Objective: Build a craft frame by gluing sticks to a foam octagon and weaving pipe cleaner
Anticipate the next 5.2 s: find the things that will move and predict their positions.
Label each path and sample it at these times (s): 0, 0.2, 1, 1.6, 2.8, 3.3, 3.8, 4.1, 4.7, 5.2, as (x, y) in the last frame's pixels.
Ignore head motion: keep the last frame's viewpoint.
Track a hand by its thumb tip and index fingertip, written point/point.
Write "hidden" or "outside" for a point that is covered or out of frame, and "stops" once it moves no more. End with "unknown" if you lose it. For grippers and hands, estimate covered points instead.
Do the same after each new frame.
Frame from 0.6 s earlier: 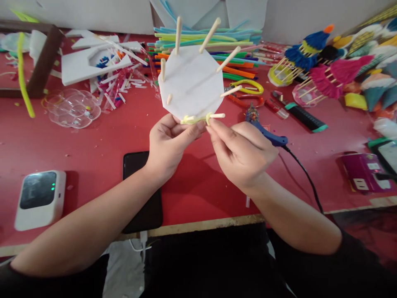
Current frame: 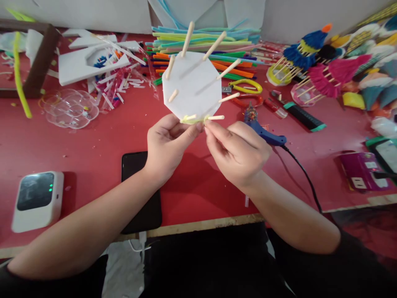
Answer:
white foam octagon with sticks: (192, 87) (192, 85) (199, 94) (196, 90) (209, 105) (207, 101) (203, 92) (205, 87) (200, 78) (199, 88)
pale yellow pipe cleaner: (196, 121) (195, 121) (194, 122) (197, 124) (199, 125) (202, 127) (210, 124) (211, 122) (203, 122) (201, 122)
left hand: (207, 127)/(198, 119) (208, 127)/(199, 120) (203, 124)/(193, 125) (209, 127)/(199, 119) (202, 124)/(200, 129) (197, 122)/(194, 127) (201, 121)/(193, 119) (200, 119)/(193, 118) (205, 123)/(195, 118) (208, 126)/(201, 124)
right hand: (214, 130)/(201, 127) (213, 129)/(201, 127) (213, 131)/(200, 129) (214, 130)/(203, 130) (215, 132)/(204, 136) (216, 132)/(211, 136) (221, 126)/(218, 129) (223, 124)/(220, 127) (216, 134)/(205, 132) (218, 132)/(205, 129)

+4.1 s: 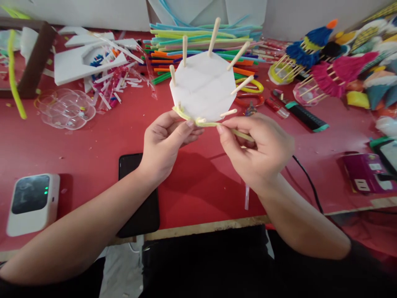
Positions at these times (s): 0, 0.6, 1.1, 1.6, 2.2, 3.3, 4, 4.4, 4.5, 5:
white foam octagon with sticks: (203, 87) (198, 78) (196, 89) (198, 97) (196, 97) (203, 105) (202, 96) (204, 93) (204, 93) (209, 99)
pale yellow pipe cleaner: (210, 124) (201, 123) (199, 124) (196, 126) (197, 127) (201, 131) (212, 126) stops
left hand: (199, 121)/(191, 119) (203, 125)/(193, 119) (206, 128)/(200, 126) (207, 129)/(202, 128) (206, 130)/(198, 128) (198, 128)/(198, 129) (201, 126)/(193, 127) (200, 126)/(190, 128) (200, 126)/(190, 128) (203, 129)/(199, 125)
right hand: (222, 126)/(219, 129) (215, 136)/(203, 134) (217, 134)/(204, 131) (216, 135)/(203, 133) (214, 137)/(202, 138) (218, 135)/(203, 138) (229, 125)/(222, 126) (223, 125)/(219, 129) (221, 126)/(218, 128) (218, 122)/(220, 132)

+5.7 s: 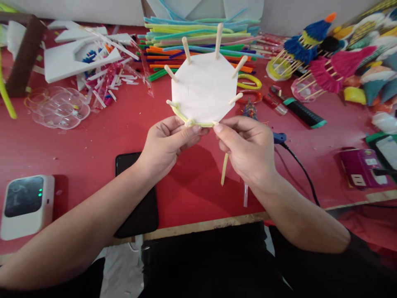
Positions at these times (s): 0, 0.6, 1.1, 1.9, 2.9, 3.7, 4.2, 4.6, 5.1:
white foam octagon with sticks: (204, 89) (205, 87) (203, 90) (200, 92) (190, 91) (194, 85) (179, 83) (182, 83) (184, 84)
pale yellow pipe cleaner: (208, 125) (208, 124) (205, 127) (203, 126) (203, 124) (220, 127) (199, 118) (196, 118) (195, 119)
blue hot glue gun: (252, 113) (252, 113) (252, 113) (252, 113) (252, 113) (358, 71) (306, 102) (256, 132) (251, 134)
left hand: (206, 128)/(198, 125) (207, 130)/(197, 121) (210, 131)/(200, 123) (209, 132)/(201, 125) (199, 126)/(191, 124) (200, 123)/(192, 125) (193, 121)/(186, 116) (194, 122)/(189, 117) (197, 122)/(191, 116)
right hand: (214, 128)/(212, 131) (212, 128)/(212, 132) (207, 128)/(210, 136) (205, 129)/(207, 137) (276, 125)/(265, 111) (298, 106)/(303, 103) unknown

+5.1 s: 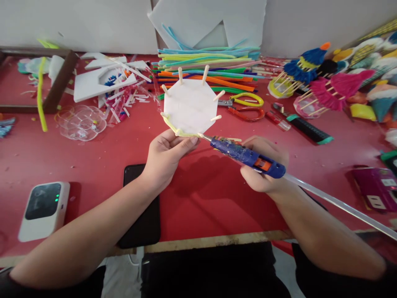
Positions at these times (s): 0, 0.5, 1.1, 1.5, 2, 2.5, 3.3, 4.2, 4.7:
white foam octagon with sticks: (190, 107) (189, 106) (190, 106) (189, 106) (189, 106) (189, 105) (184, 105) (200, 110) (209, 114)
pale yellow pipe cleaner: (200, 136) (197, 136) (199, 135) (200, 136) (202, 136) (202, 137) (198, 133) (204, 142) (213, 151)
blue hot glue gun: (247, 157) (248, 156) (249, 157) (252, 154) (255, 152) (259, 148) (262, 124) (247, 137) (247, 137)
left hand: (201, 139)/(196, 133) (199, 138)/(193, 134) (200, 139)/(193, 133) (198, 139)/(193, 133) (200, 138)/(193, 132) (199, 138)/(192, 132) (194, 135)/(188, 132) (205, 146)/(201, 135) (208, 150)/(205, 144)
right hand: (243, 165)/(244, 161) (244, 164)/(244, 160) (246, 162)/(249, 162) (247, 161)/(253, 162) (248, 161)/(254, 161) (251, 159)/(257, 160) (259, 144)/(257, 134) (227, 153)/(222, 155) (232, 161)/(233, 169)

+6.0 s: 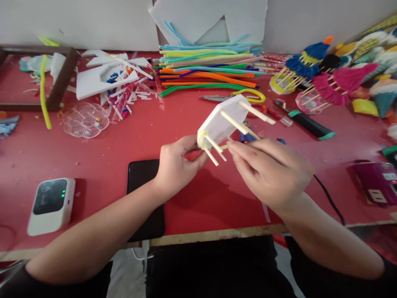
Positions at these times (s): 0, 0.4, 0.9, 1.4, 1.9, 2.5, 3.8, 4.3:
white foam octagon with sticks: (223, 121) (222, 125) (224, 128) (216, 126) (207, 119) (215, 121) (193, 106) (197, 107)
pale yellow pipe cleaner: (220, 148) (219, 153) (219, 152) (203, 142) (216, 146) (211, 144) (191, 132) (191, 133)
left hand: (209, 153)/(212, 146) (211, 155)/(213, 150) (212, 159)/(217, 154) (208, 154)/(211, 150) (204, 149)/(203, 147) (208, 152)/(209, 146) (202, 136)/(200, 129) (206, 139)/(202, 130)
right hand: (237, 152)/(223, 147) (231, 153)/(225, 156) (236, 149)/(237, 164) (224, 149)/(226, 156) (228, 155)/(227, 156) (225, 137)/(222, 146) (210, 144)/(199, 140) (212, 145)/(201, 140)

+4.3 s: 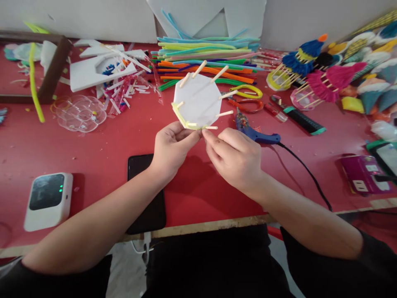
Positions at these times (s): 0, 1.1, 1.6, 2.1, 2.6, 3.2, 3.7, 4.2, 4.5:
white foam octagon with sticks: (197, 100) (208, 111) (212, 107) (214, 98) (216, 98) (217, 101) (218, 100) (216, 102) (215, 107)
pale yellow pipe cleaner: (191, 127) (199, 131) (208, 132) stops
left hand: (206, 132)/(202, 124) (210, 134)/(206, 133) (210, 134)/(204, 134) (210, 134)/(205, 130) (213, 134)/(206, 133) (219, 140)/(212, 125) (217, 134)/(211, 123) (215, 132)/(211, 129) (212, 131)/(211, 130)
right hand: (212, 138)/(200, 134) (224, 135)/(209, 137) (224, 136)/(223, 136) (232, 129)/(232, 132) (230, 128)/(227, 131) (228, 131)/(228, 132) (222, 133)/(224, 136) (217, 135)/(222, 140) (225, 135)/(218, 136)

